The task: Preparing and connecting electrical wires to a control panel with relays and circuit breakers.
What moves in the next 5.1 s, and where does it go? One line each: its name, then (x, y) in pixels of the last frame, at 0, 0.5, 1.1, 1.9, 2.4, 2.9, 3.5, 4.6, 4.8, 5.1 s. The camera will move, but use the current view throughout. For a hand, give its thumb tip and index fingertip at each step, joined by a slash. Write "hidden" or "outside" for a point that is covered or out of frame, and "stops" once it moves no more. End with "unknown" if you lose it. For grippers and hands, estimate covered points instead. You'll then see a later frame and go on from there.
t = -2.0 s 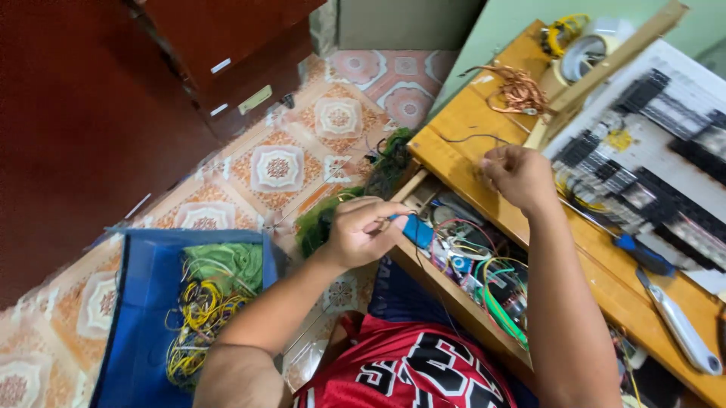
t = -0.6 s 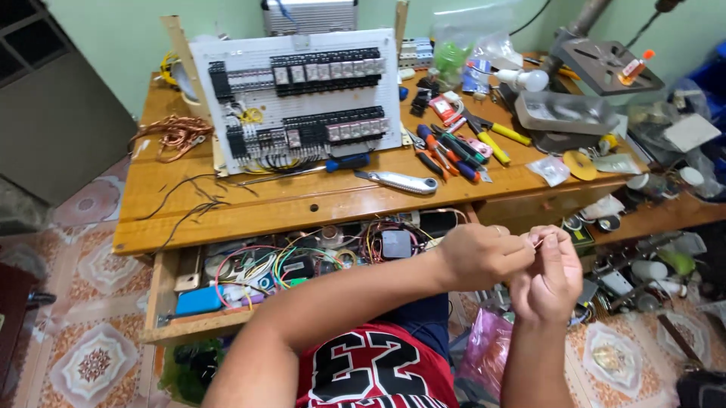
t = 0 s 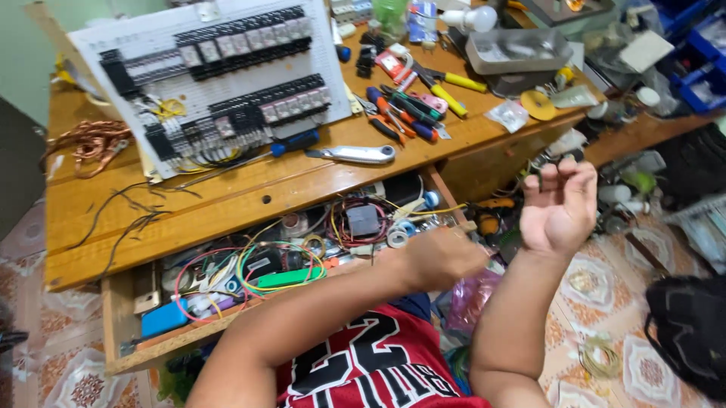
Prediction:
thin black insulated copper wire: (488, 255) (371, 243) (55, 363) (212, 254) (362, 204) (393, 182) (459, 193) (470, 184) (462, 183) (457, 179)
left hand: (475, 258)/(472, 268) (397, 209)/(399, 201) (1, 391)/(1, 377) (183, 262)/(188, 254) (350, 207)/(359, 209) (394, 196)/(405, 183) (464, 202)/(462, 195) (459, 190)/(470, 182) (458, 189)/(467, 182) (453, 185)/(461, 188)
right hand: (586, 172)/(574, 173) (482, 173)/(486, 170) (194, 205)/(187, 198) (226, 257)/(221, 252) (367, 188)/(363, 193) (396, 189)/(397, 175) (459, 198)/(463, 191) (483, 181)/(481, 179) (462, 185)/(469, 179) (452, 182)/(460, 176)

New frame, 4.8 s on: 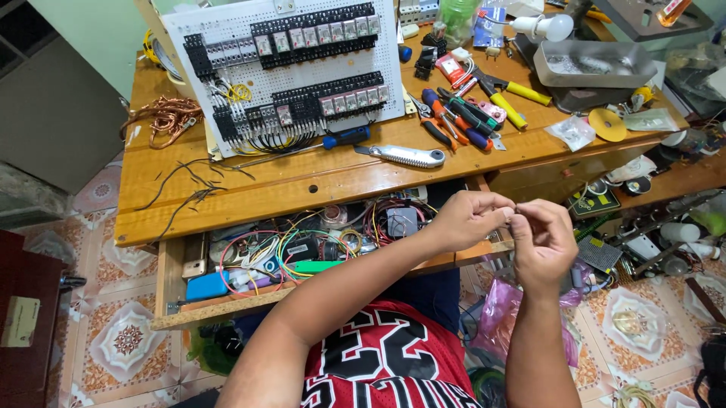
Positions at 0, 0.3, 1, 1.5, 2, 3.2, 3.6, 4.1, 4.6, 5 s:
thin black insulated copper wire: (514, 210) (509, 205) (497, 222) (490, 222) (511, 223) (407, 251) (402, 194) (409, 196) (437, 208) (454, 203)
left hand: (508, 214)/(518, 209) (503, 210)/(511, 215) (501, 215)/(503, 211) (499, 222)/(499, 218) (516, 236)/(498, 244) (390, 189)/(389, 183) (387, 186)/(383, 186) (421, 183)/(419, 179) (446, 177)/(449, 174) (445, 198)/(451, 198)
right hand: (514, 212)/(523, 207) (504, 208)/(513, 203) (504, 221)/(506, 216) (497, 222)/(503, 214) (524, 216)/(519, 217) (254, 192)/(259, 187) (226, 184)/(215, 167) (429, 187)/(421, 161) (450, 209)/(451, 186) (473, 199)/(462, 201)

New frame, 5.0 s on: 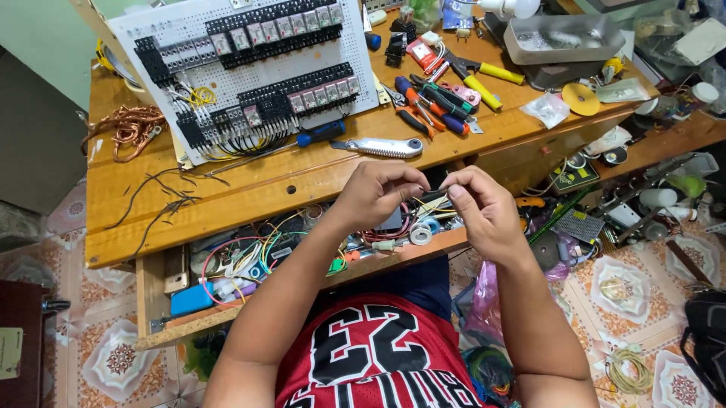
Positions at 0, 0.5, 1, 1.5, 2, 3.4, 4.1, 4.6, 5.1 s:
thin black insulated copper wire: (433, 190) (439, 192) (463, 194) (459, 186) (444, 190) (474, 183) (479, 194) (443, 192) (269, 225)
left hand: (424, 186)/(430, 186) (434, 193)/(441, 192) (457, 209)/(448, 218) (452, 199)/(442, 211) (439, 203)/(435, 203) (473, 191)/(471, 198) (477, 203)/(475, 209) (430, 186)/(439, 179) (265, 230)/(269, 226)
right hand: (452, 185)/(441, 187) (440, 192)/(442, 186) (472, 192)/(470, 198) (475, 174)/(466, 183) (452, 182)/(454, 185) (489, 168)/(480, 175) (497, 165)/(486, 176) (539, 137)/(534, 142) (269, 166)/(267, 155)

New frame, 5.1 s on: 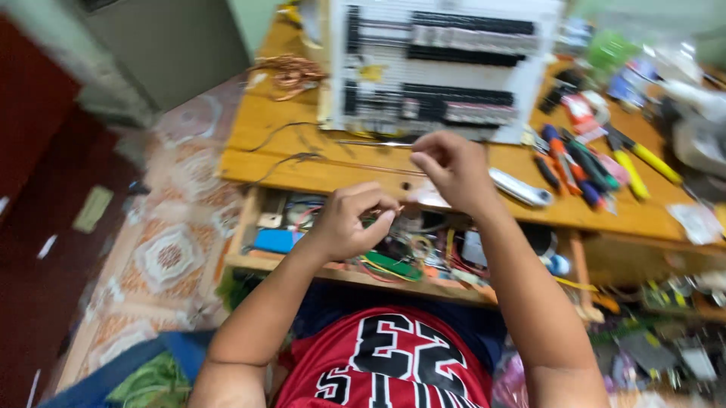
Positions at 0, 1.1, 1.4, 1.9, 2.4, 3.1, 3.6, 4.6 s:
thin black insulated copper wire: (399, 211) (463, 230) (538, 260) (572, 265) (620, 261) (601, 322) (448, 234) (380, 228)
left hand: (395, 214)/(399, 212) (466, 229)/(466, 227) (548, 263)/(543, 259) (586, 273)/(580, 278) (608, 273)/(613, 268) (588, 332)/(592, 327) (434, 244)/(442, 239) (371, 235)/(371, 233)
right hand: (410, 157)/(414, 146) (462, 242)/(453, 240) (518, 269)/(528, 274) (568, 264)/(566, 258) (637, 259)/(628, 260) outside (456, 177)/(458, 169) (389, 235)/(387, 225)

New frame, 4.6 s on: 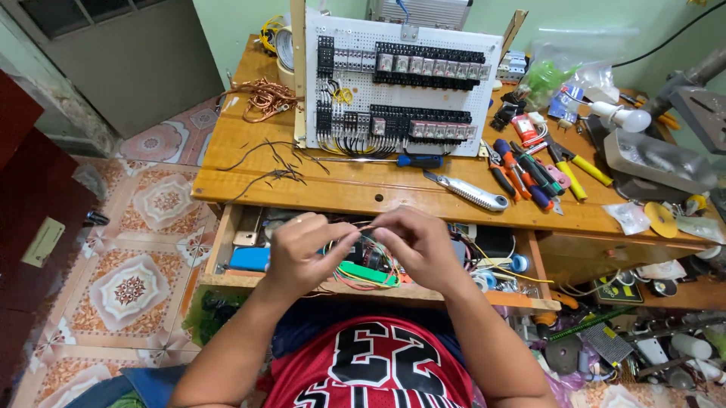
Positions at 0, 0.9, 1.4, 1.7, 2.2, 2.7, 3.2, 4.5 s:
thin black insulated copper wire: (365, 228) (425, 243) (440, 234) (462, 251) (486, 252) (503, 256) (507, 260) (509, 233)
left hand: (357, 234)/(357, 232) (420, 244)/(425, 241) (437, 233)/(440, 237) (459, 244)/(457, 245) (481, 249)/(481, 249) (486, 251)/(483, 252) (491, 245)/(485, 247) (499, 235)/(505, 229)
right hand: (373, 235)/(370, 226) (429, 244)/(428, 243) (444, 232)/(443, 230) (470, 230)/(467, 236) (506, 233)/(497, 236) (531, 241)/(524, 242) (548, 253)/(538, 255) (522, 231)/(512, 229)

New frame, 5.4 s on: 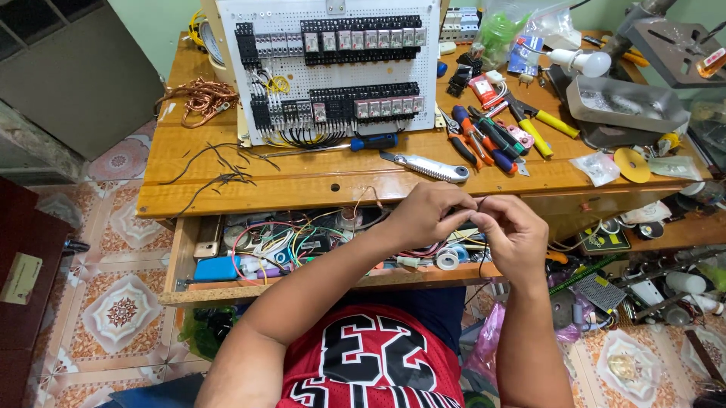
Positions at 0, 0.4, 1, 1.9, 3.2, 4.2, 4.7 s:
thin black insulated copper wire: (478, 206) (485, 214) (504, 228) (468, 223) (519, 221) (568, 270) (541, 248)
left hand: (474, 213)/(479, 209) (482, 222)/(475, 222) (491, 253)/(479, 255) (448, 205)/(433, 204) (507, 225)/(519, 224) (556, 288)/(547, 281) (526, 257)/(526, 257)
right hand: (473, 209)/(477, 206) (485, 215)/(481, 216) (527, 204)/(518, 209) (473, 221)/(472, 221) (531, 212)/(528, 215) (631, 228)/(618, 225) (598, 200)/(584, 209)

